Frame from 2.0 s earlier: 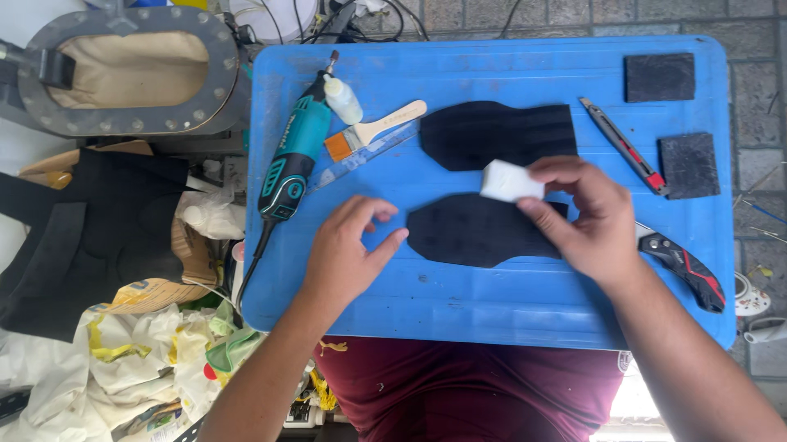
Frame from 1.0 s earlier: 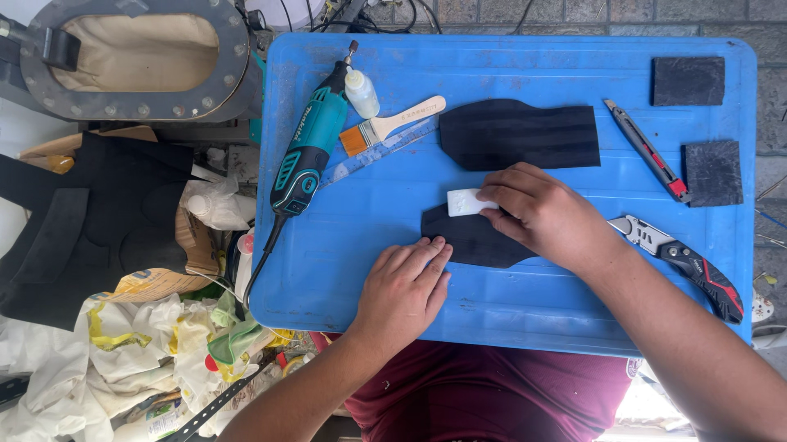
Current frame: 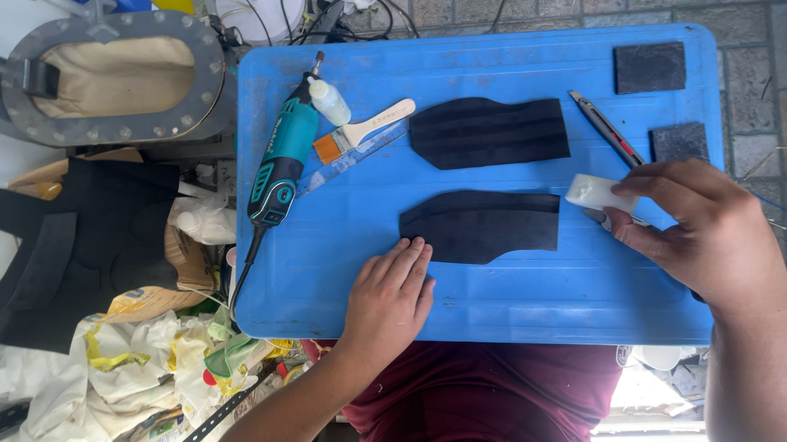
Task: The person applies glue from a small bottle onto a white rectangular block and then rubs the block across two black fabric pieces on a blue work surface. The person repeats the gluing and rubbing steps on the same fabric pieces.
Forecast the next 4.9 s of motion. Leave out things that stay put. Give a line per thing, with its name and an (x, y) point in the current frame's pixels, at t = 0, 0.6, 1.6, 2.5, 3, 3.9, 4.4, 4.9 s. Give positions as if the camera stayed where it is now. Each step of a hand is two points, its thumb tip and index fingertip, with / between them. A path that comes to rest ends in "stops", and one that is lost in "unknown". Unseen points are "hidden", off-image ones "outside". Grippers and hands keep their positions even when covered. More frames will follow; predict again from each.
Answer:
white rectangular block: (601, 194) (408, 227) (597, 215) (424, 233) (532, 222) (416, 255) (481, 236) (608, 233)
left hand: (432, 280)/(427, 248) (429, 283)/(423, 250) (433, 283)/(427, 250) (426, 264)/(410, 208) (424, 263)/(412, 206) (409, 224)/(408, 205) (409, 232)/(410, 206) (412, 231)/(413, 203)
right hand: (611, 214)/(621, 189) (422, 244)/(416, 224) (609, 230)/(614, 209) (440, 251)/(433, 230) (549, 242)/(546, 222) (427, 272)/(426, 253) (499, 255)/(491, 235) (616, 249)/(624, 237)

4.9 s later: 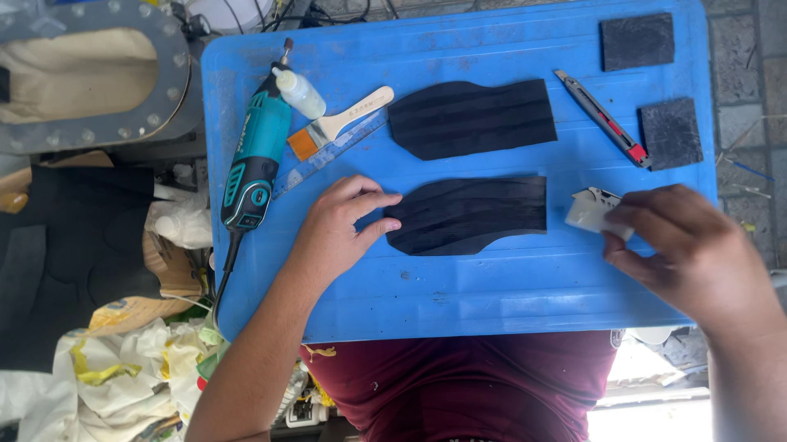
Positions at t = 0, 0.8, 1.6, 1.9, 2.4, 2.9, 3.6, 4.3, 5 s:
white rectangular block: (596, 217) (474, 244) (490, 234) (401, 250) (503, 221) (522, 224) (413, 229) (583, 196) (405, 216)
left hand: (397, 228)/(396, 199) (394, 227)/(394, 197) (396, 223)/(397, 196) (392, 225)/(396, 200) (392, 226)/(396, 202) (393, 224)/(396, 198) (420, 265)/(400, 203) (423, 264)/(405, 202) (428, 258)/(386, 176)
right hand: (606, 233)/(614, 220) (490, 263)/(484, 241) (511, 256)/(508, 235) (416, 267)/(407, 247) (523, 241)/(515, 220) (538, 243)/(544, 222) (429, 244)/(421, 227) (591, 212)/(606, 195) (422, 234)/(412, 213)

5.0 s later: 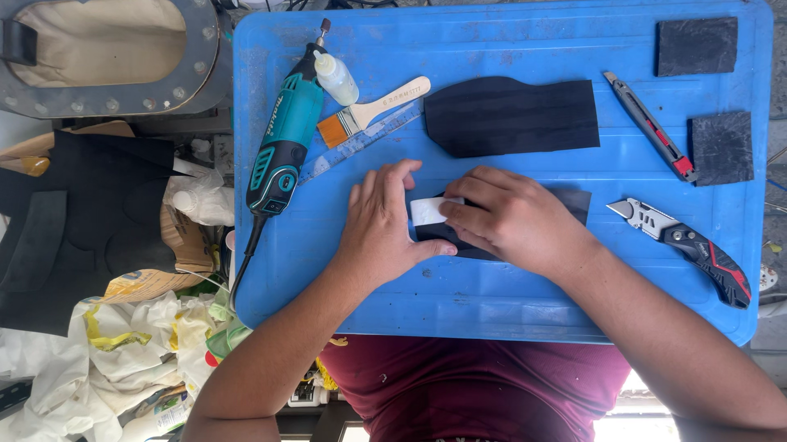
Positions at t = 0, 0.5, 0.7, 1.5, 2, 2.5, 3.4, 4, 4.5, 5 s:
white rectangular block: (435, 210) (566, 198) (618, 220) (558, 193) (604, 203) (408, 193) (338, 214) (341, 222) stops
small translucent glue bottle: (337, 80) (337, 80) (337, 80) (337, 80) (337, 80) (337, 80) (375, 146) (391, 182) stops
left hand: (452, 255)/(417, 167) (453, 253)/(435, 190) (455, 252)/(434, 194) (453, 255)/(426, 198) (460, 276)/(435, 190) (412, 215)/(429, 207) (324, 231)/(332, 215) (326, 236)/(335, 223) stops
right hand: (452, 230)/(443, 208) (585, 219)/(585, 201) (632, 237)/(638, 220) (574, 215)/(574, 195) (610, 225)/(633, 204) (411, 221)/(443, 197) (369, 175)/(356, 137) (400, 193)/(358, 184) stops

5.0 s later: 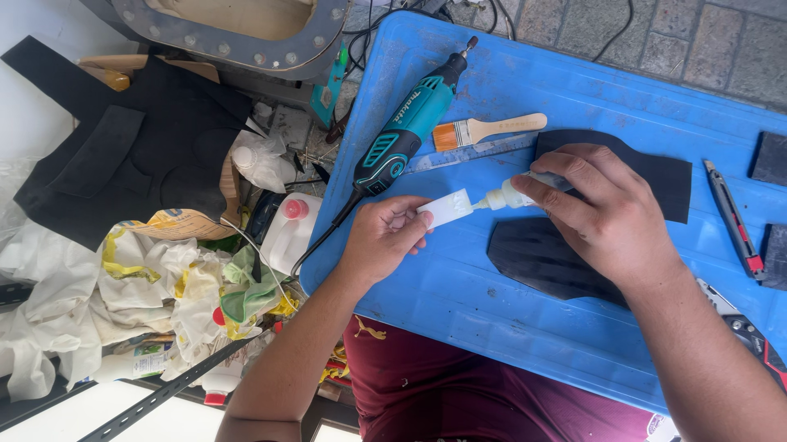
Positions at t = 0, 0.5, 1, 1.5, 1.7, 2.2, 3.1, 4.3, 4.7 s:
small translucent glue bottle: (524, 190) (523, 192) (521, 184) (522, 183) (522, 185) (520, 182) (517, 176) (512, 173) (494, 77)
right hand: (537, 200)/(515, 182) (536, 202)/(512, 183) (533, 193)/(509, 176) (537, 194)/(510, 175) (539, 197)/(512, 176) (536, 190)/(509, 175) (534, 183)/(507, 165) (517, 185)/(515, 155) (479, 99)/(506, 59)

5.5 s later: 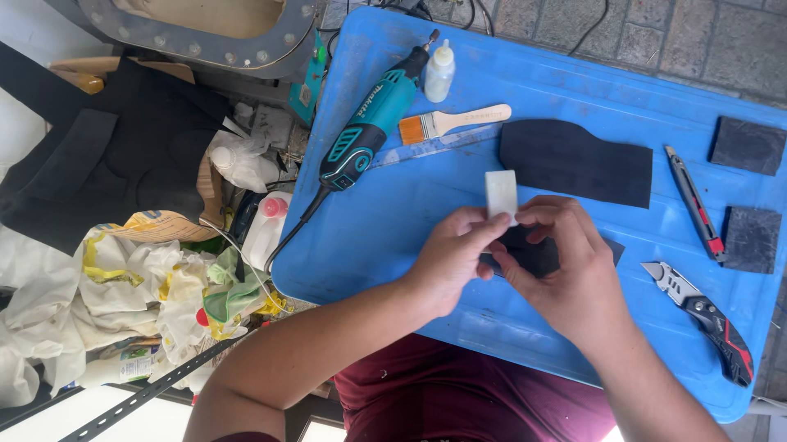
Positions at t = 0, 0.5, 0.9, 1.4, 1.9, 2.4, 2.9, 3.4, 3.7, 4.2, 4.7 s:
white rectangular block: (502, 198) (562, 186) (518, 203) (490, 207) (517, 208) (596, 228) (688, 262) (488, 220) (498, 223) (615, 257) (578, 253)
left hand: (502, 218)/(506, 218) (567, 260)/(554, 231) (474, 286)/(477, 256) (475, 285)/(476, 250) (474, 285)/(476, 250) (477, 286)/(481, 251) (480, 289)/(483, 250) (481, 304)/(480, 259) (481, 304)/(481, 259) (483, 304)/(482, 259) (468, 277)/(467, 228)
right hand: (498, 254)/(525, 221) (566, 210)/(593, 189) (534, 219)/(534, 196) (504, 226)/(502, 204) (532, 226)/(526, 207) (612, 251)/(609, 231) (701, 289)/(709, 264) (504, 244)/(498, 221) (513, 249)/(507, 224) (630, 283)/(631, 262) (593, 287)/(598, 265)

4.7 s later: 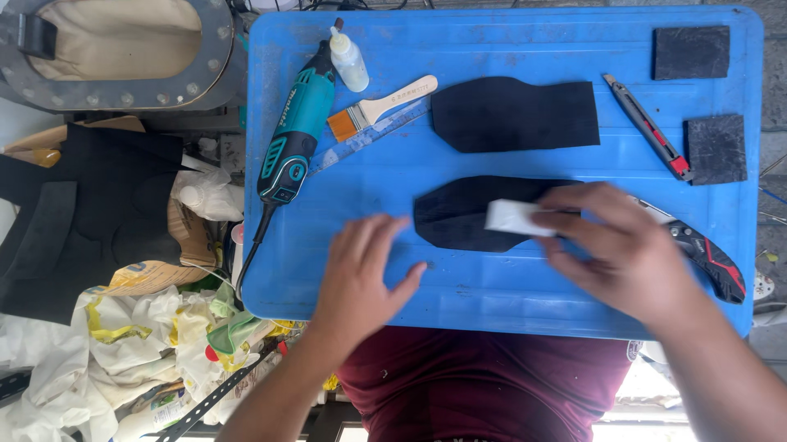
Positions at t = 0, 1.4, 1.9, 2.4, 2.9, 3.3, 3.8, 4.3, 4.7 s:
white rectangular block: (519, 217) (625, 235) (458, 244) (479, 238) (623, 243) (497, 252) (594, 253) (602, 262) (607, 273)
contoured black fabric piece: (492, 214) (492, 214) (492, 214) (492, 214) (492, 214) (492, 214) (492, 214) (498, 210) (515, 173)
left hand: (423, 268)/(406, 220) (445, 256)/(425, 192) (421, 226)/(425, 192) (424, 231)/(424, 195) (425, 229)/(426, 193) (425, 229)/(426, 193) (424, 229)/(426, 192) (502, 259)/(518, 164) (524, 221)/(543, 120)
right hand: (544, 247)/(540, 225) (641, 258)/(638, 237) (478, 267)/(468, 247) (502, 262)/(490, 238) (640, 270)/(637, 246) (518, 276)/(513, 255) (609, 276)/(610, 254) (606, 285)/(624, 261) (614, 295)/(629, 275)

